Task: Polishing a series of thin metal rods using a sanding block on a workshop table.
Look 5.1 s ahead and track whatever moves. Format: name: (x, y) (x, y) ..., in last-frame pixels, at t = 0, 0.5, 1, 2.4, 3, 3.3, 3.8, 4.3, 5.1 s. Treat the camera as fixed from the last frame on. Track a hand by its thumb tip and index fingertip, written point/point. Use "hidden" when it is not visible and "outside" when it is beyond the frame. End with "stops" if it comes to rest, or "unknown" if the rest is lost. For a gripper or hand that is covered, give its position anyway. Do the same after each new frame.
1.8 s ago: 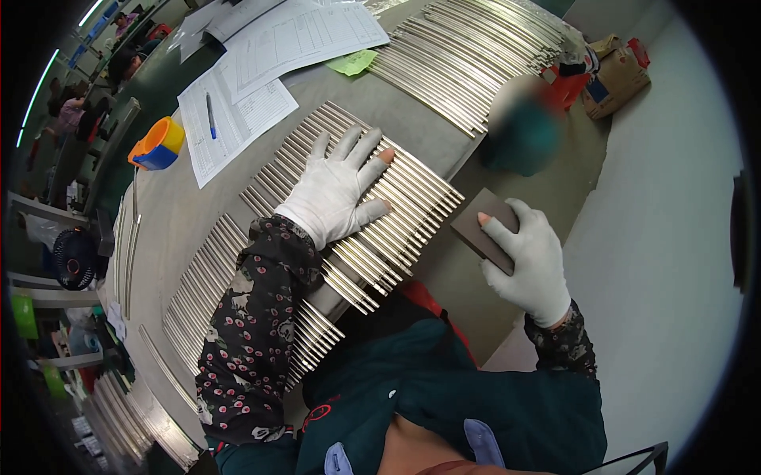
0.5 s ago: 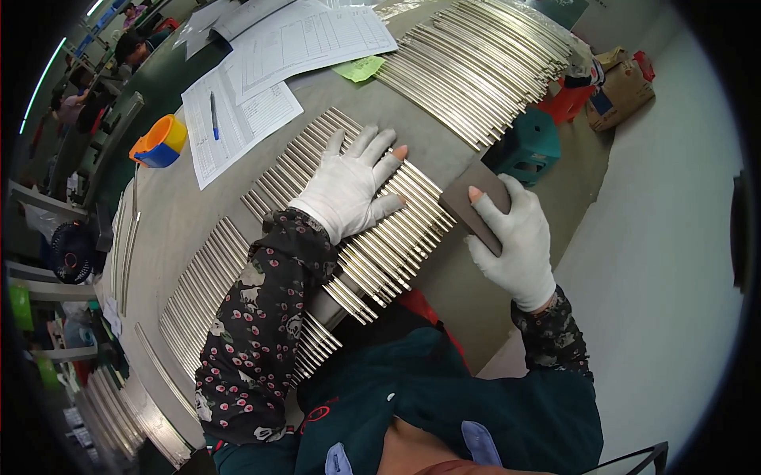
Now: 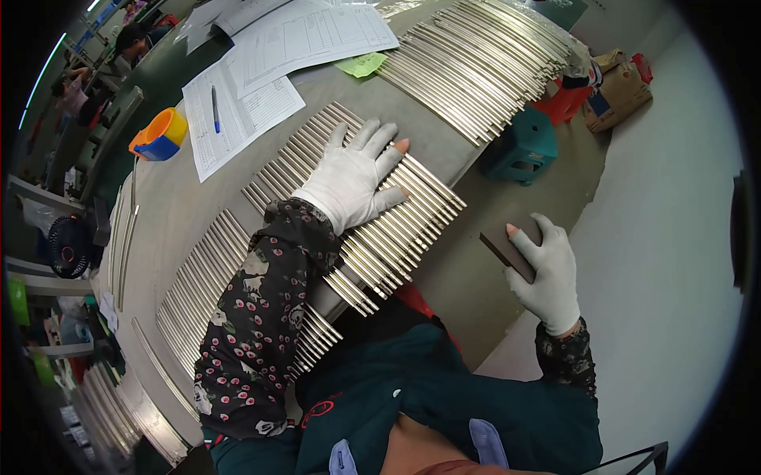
dark brown sanding block: (509, 251) (516, 250) (505, 234) (367, 208) (421, 234) (440, 240) (425, 238) stops
row of thin shiny metal rods: (342, 226) (308, 234) (282, 257) (320, 261) (321, 262) (319, 259) stops
left hand: (406, 197)/(399, 141) (385, 358)/(401, 290) (355, 340)/(349, 265) (324, 228)/(306, 168) (321, 226)/(306, 166) (309, 206)/(294, 157) (291, 170)/(283, 153) (291, 168)/(275, 157) (291, 166)/(276, 155)
right hand: (512, 270)/(511, 228) (518, 272)/(521, 228) (506, 263)/(505, 216) (374, 234)/(357, 189) (435, 268)/(418, 218) (448, 277)/(441, 222) (431, 277)/(420, 219) (421, 276)/(415, 217) (422, 277)/(420, 215)

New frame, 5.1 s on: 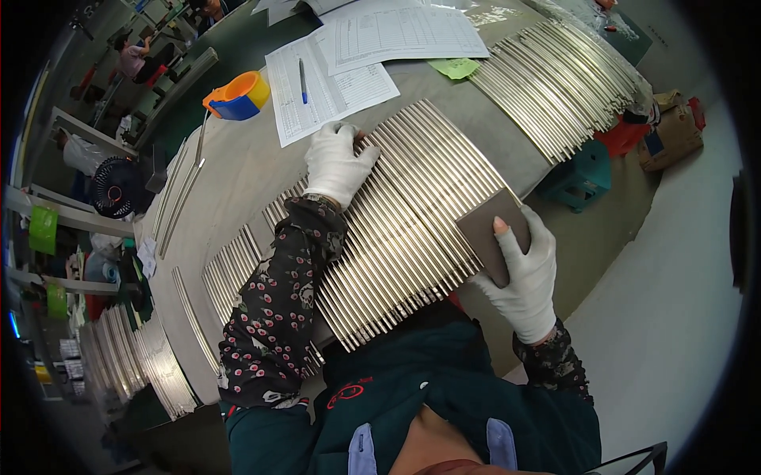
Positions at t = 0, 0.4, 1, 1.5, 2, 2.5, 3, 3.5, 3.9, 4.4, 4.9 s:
dark brown sanding block: (492, 235) (504, 234) (515, 244) (496, 259) (481, 247) (505, 263) (454, 220) (492, 265) (500, 265) (444, 219) (500, 257)
left hand: (373, 149)/(358, 135) (377, 147)/(359, 135) (375, 152)/(356, 127) (406, 239)/(413, 178) (415, 246)/(417, 180) (410, 244)/(415, 178) (402, 246)/(405, 184) (401, 243)/(404, 183) (400, 248)/(404, 186) (393, 252)/(395, 191) (395, 248)/(403, 185)
right hand: (480, 276)/(498, 216) (488, 275)/(513, 215) (497, 283)/(526, 226) (483, 296)/(500, 242) (475, 279)/(477, 231) (497, 299)/(507, 252) (458, 259)/(460, 214) (494, 297)/(492, 247) (501, 301)/(505, 250) (455, 262)/(454, 217) (494, 294)/(499, 245)

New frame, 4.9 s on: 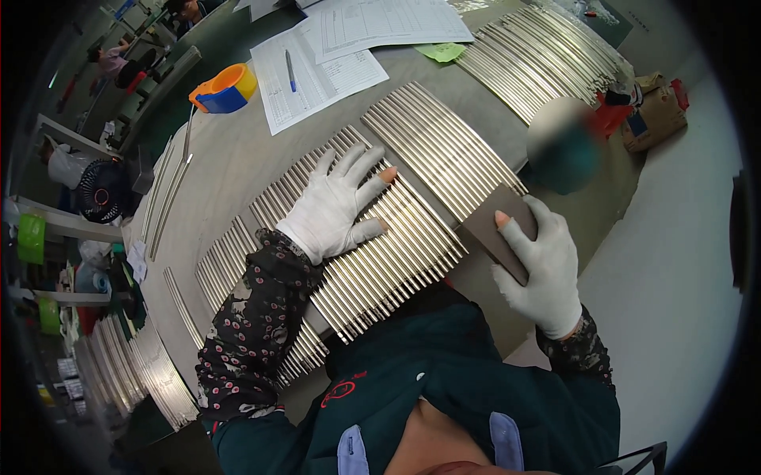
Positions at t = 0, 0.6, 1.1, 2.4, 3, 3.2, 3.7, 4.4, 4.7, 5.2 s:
dark brown sanding block: (498, 229) (495, 241) (454, 220) (501, 224) (511, 266) (492, 264) (522, 261) (464, 273) (443, 272) (417, 242)
row of thin shiny metal rods: (366, 228) (362, 231) (359, 232) (376, 221) (368, 227) (365, 229) (343, 239) (359, 233) stops
left hand: (391, 229)/(395, 165) (389, 232)/(388, 169) (387, 236)/(386, 172) (405, 217)/(405, 157) unknown
right hand: (495, 268)/(497, 217) (491, 281)/(496, 229) (458, 255)/(454, 208) (496, 259)/(504, 209) (510, 299)/(516, 254) (490, 300)/(495, 255) (521, 291)/(527, 245) (461, 311)/(463, 262) (445, 304)/(442, 255) (428, 285)/(421, 237)

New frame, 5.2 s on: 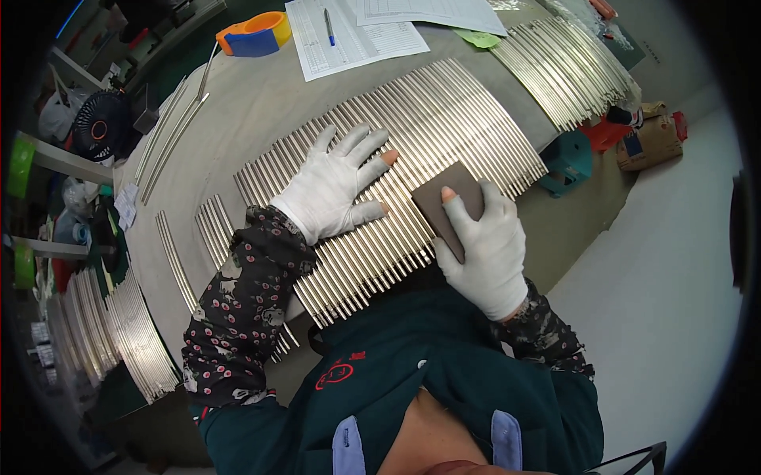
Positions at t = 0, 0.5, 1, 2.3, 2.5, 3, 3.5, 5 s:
dark brown sanding block: (446, 205) (487, 247) (469, 246) (455, 229) (427, 191) (469, 243) (426, 196) (422, 189)
right hand: (450, 251)/(453, 200) (479, 285)/(490, 234) (469, 279)/(468, 227) (448, 254)/(448, 205) (432, 233)/(434, 184) (465, 279)/(469, 226) (437, 244)/(438, 192) (430, 236)/(429, 185)

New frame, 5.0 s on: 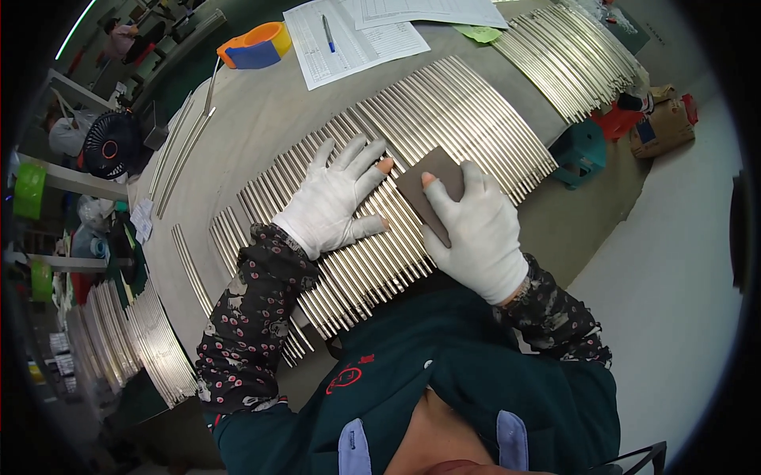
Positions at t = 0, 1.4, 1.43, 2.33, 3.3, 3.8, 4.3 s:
dark brown sanding block: (429, 191) (511, 265) (516, 265) (498, 262) (498, 259) (501, 255) (504, 251)
row of thin shiny metal rods: (385, 199) (392, 200) (392, 198) (384, 205) (355, 214) (366, 207) (354, 219)
left hand: (389, 230)/(391, 161) (400, 216)/(402, 152) (399, 215)/(401, 152) (347, 220)/(346, 162) (271, 257)/(256, 204) (303, 235)/(292, 185) (428, 344)/(448, 292)
right hand: (440, 238)/(437, 188) (505, 296)/(509, 249) (508, 299)/(513, 252) (498, 298)/(501, 250) (501, 292)/(497, 242) unknown

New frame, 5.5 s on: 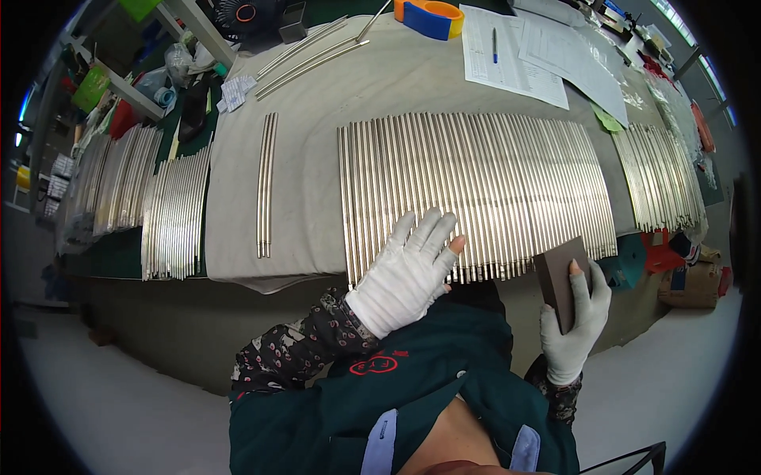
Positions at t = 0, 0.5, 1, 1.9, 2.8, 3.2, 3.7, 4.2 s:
dark brown sanding block: (564, 279) (562, 275) (567, 277) (564, 276) (576, 261) stops
row of thin shiny metal rods: (472, 195) (470, 195) (464, 198) (459, 202) (458, 194) stops
left hand: (442, 295)/(458, 239) (405, 307)/(428, 238) (393, 336)/(429, 286) (398, 367)/(395, 350) (380, 329)/(377, 264) (383, 321)/(367, 259) (394, 332)/(412, 278) (435, 329)/(467, 271)
right hand: (548, 313)/(577, 263) (548, 308)/(574, 258) (554, 308)/(580, 257) (556, 305)/(578, 257) (567, 292)/(588, 243) stops

